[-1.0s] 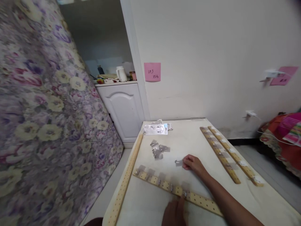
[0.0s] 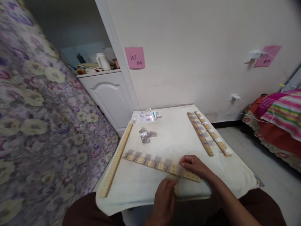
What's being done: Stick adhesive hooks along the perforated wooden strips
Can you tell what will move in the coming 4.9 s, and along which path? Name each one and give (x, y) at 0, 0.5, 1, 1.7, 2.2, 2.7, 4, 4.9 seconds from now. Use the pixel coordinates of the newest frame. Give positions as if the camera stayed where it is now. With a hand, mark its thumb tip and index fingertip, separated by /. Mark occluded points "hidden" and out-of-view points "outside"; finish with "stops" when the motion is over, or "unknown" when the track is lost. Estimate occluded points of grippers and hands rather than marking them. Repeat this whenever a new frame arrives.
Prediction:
clear adhesive hook: hidden hidden hidden hidden hidden hidden (163, 144) (174, 144)
left hand: (172, 192)/(178, 183) (171, 192)/(177, 175) (172, 191)/(178, 175) (172, 190)/(178, 175) (172, 189)/(178, 175) (173, 189)/(178, 174) (172, 187)/(176, 178) unknown
right hand: (181, 165)/(182, 167) (179, 164)/(180, 166) (180, 163)/(180, 166) (181, 163)/(180, 166) (180, 163)/(180, 166) (179, 169)/(180, 165) (163, 145)/(162, 144) (178, 145)/(180, 146)

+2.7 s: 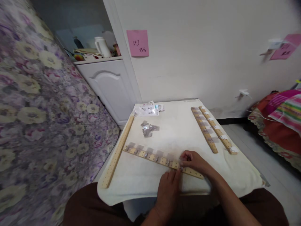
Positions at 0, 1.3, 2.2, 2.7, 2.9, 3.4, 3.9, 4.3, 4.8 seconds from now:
clear adhesive hook: hidden (165, 139) (178, 139) (182, 168) (182, 172) (189, 181) (201, 185) (198, 170) (195, 168)
right hand: (181, 165)/(182, 160) (166, 139)/(165, 138) (182, 140)/(184, 142) (193, 173)/(189, 175) (193, 178)/(188, 180) (197, 178)/(191, 171) (202, 178)/(198, 176) (200, 163)/(195, 162) (196, 159)/(192, 160)

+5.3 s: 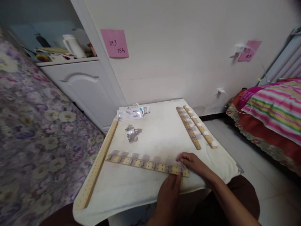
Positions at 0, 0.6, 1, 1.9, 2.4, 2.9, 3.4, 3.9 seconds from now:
left hand: (174, 191)/(181, 173) (174, 189)/(181, 174) (174, 189)/(181, 174) (174, 189)/(180, 175) (174, 189)/(181, 175) (174, 189)/(181, 175) (175, 188)/(180, 174) (172, 196)/(180, 182)
right hand: (180, 160)/(177, 162) (181, 160)/(178, 162) (181, 160)/(178, 162) (182, 161)/(178, 163) (181, 162)/(179, 163) (181, 168)/(178, 162) (181, 167)/(179, 161) (192, 177)/(190, 170)

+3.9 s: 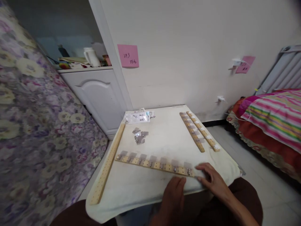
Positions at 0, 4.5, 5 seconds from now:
right hand: (198, 176)/(196, 169) (193, 156)/(194, 153) (193, 161)/(191, 159)

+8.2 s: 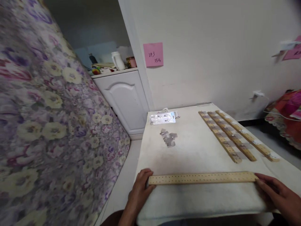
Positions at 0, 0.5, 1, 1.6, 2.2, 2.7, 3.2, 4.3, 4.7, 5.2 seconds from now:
clear adhesive hook: hidden hidden (171, 143) (170, 146) (166, 160) (164, 165) (149, 173) (151, 179) stops
left hand: (152, 185)/(155, 175) (152, 185)/(156, 178) (154, 183)/(154, 174) (153, 181)/(153, 173) (150, 177)/(152, 174) (144, 175)/(147, 172) (150, 177)/(154, 179) (140, 181)/(144, 178) (154, 193)/(150, 184) (151, 190)/(150, 184)
right hand: (257, 180)/(256, 177) (256, 177)/(254, 172) (172, 146)/(172, 147) (173, 148)/(174, 151) (173, 161)/(171, 158) (170, 164)/(168, 165) (155, 174)/(155, 174) (155, 175)/(156, 176) (156, 175)/(157, 177) (158, 174)/(158, 176)

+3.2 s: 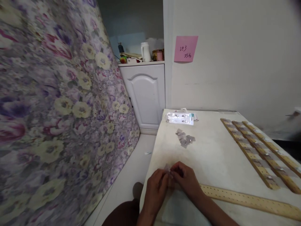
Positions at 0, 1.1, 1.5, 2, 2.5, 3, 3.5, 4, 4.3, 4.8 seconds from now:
clear adhesive hook: (168, 171) (168, 177) (168, 179) (169, 179) stops
left hand: (168, 175)/(171, 178) (156, 176)/(159, 173) (168, 192)/(165, 182) (166, 188)/(164, 182) (166, 190)/(168, 185) stops
right hand: (172, 173)/(172, 173) (171, 174)/(172, 175) (171, 173)/(172, 176) (173, 174)/(172, 175) (173, 174)/(173, 176) (173, 174)/(173, 175) (172, 178)/(172, 173) (171, 179)/(172, 173) (171, 180)/(170, 171) (179, 176)/(177, 169)

